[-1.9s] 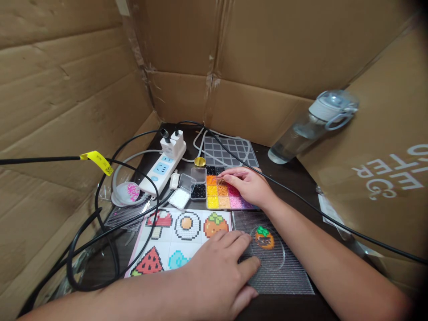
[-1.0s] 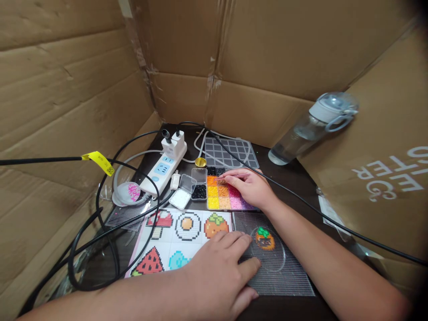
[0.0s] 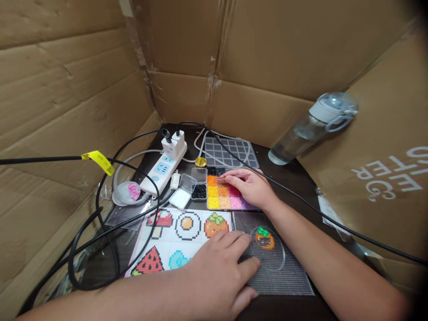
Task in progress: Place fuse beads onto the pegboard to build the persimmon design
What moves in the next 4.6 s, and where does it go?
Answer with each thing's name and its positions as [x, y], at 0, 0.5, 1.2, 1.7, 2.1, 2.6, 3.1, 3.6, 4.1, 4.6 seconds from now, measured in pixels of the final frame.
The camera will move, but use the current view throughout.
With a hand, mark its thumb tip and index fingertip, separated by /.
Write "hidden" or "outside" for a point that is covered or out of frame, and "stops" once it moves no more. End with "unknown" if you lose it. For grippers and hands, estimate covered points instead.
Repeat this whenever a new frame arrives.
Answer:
pink tweezers: [233, 175] [235, 174] [236, 173] [235, 173] [235, 173] [241, 171] [276, 196] [297, 241] [293, 245] [291, 245]
left hand: [260, 297]/[259, 265] [260, 296]/[259, 264] [259, 296]/[258, 266] [260, 296]/[258, 265] [260, 296]/[258, 265] [259, 297]/[258, 265] [256, 293]/[258, 265] [252, 286]/[259, 264] stops
right hand: [225, 176]/[221, 179] [226, 173]/[223, 176] [226, 172]/[221, 176] [226, 171]/[221, 176] [225, 172]/[221, 176] [229, 172]/[227, 174] [267, 194]/[260, 194] [293, 242]/[285, 240] [287, 246]/[279, 244] [287, 246]/[278, 244]

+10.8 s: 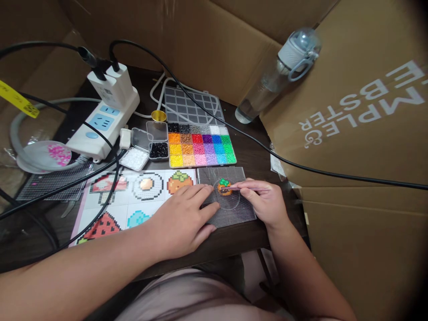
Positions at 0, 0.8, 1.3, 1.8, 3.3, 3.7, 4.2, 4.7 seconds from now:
pink tweezers: [243, 187] [224, 150] [211, 125] [199, 122] [198, 122] [222, 114] [254, 177] [247, 180]
left hand: [212, 224]/[218, 208] [216, 230]/[217, 207] [217, 232]/[219, 207] [218, 231]/[219, 208] [217, 229]/[218, 207] [215, 230]/[219, 207] [213, 226]/[218, 208] [212, 225]/[217, 207]

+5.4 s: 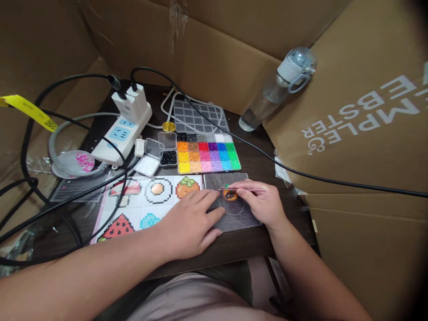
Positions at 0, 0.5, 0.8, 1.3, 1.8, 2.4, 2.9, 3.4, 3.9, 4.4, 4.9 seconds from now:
pink tweezers: [242, 187] [243, 187] [242, 187] [242, 187] [253, 193] [250, 194] [249, 194] [249, 194] [251, 193] [243, 157] [210, 135]
right hand: [235, 188]/[229, 188] [235, 186]/[230, 186] [235, 187]/[229, 187] [234, 187]/[229, 187] [247, 194]/[241, 194] [244, 195]/[238, 193] [244, 195]/[237, 194] [243, 195]/[238, 194] [245, 193]/[239, 193] [238, 158]/[233, 159] [201, 137]/[197, 137]

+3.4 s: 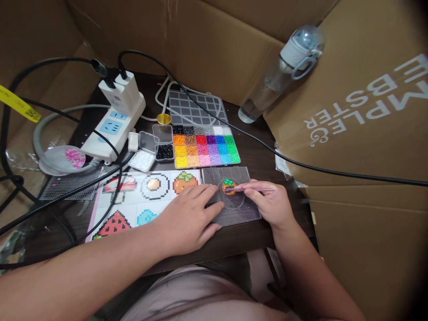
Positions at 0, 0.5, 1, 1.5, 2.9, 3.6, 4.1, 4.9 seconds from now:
pink tweezers: [248, 188] [250, 187] [242, 150] [207, 127] [201, 126] stops
right hand: [242, 189]/[237, 188] [245, 187]/[239, 187] [237, 151]/[231, 152] [198, 129]/[194, 129] [192, 125]/[189, 132] [191, 126]/[186, 132] stops

